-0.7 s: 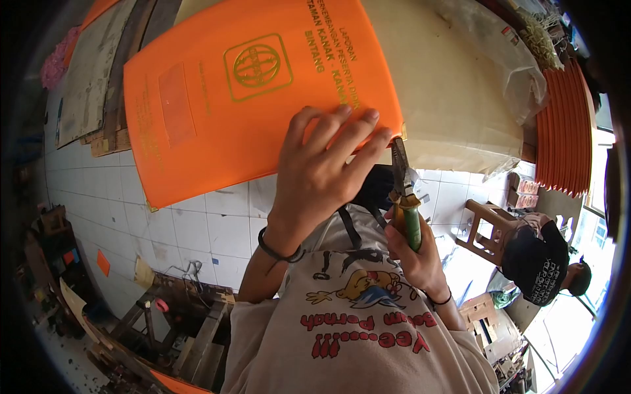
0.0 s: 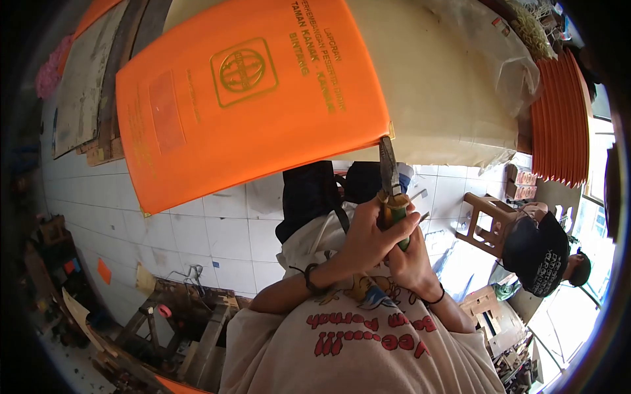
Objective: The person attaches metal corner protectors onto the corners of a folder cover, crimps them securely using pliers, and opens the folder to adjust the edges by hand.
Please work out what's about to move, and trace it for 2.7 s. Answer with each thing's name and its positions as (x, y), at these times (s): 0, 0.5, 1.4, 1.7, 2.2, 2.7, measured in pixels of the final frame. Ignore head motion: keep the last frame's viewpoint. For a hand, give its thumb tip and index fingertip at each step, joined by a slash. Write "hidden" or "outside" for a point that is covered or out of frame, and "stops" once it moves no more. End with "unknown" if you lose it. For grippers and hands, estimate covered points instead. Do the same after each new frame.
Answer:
green-handled pliers: (392, 192) (413, 198) (413, 197) (409, 195) stops
left hand: (413, 217)/(411, 208) (362, 185)/(370, 156) (348, 130)/(377, 122) (348, 133)/(377, 123) (349, 132)/(374, 123) (386, 168)/(389, 144)
right hand: (386, 240)/(380, 216) (400, 254)/(406, 211) (400, 252)/(386, 220) (403, 248)/(385, 223) (404, 243)/(398, 228) (395, 238)/(394, 225)

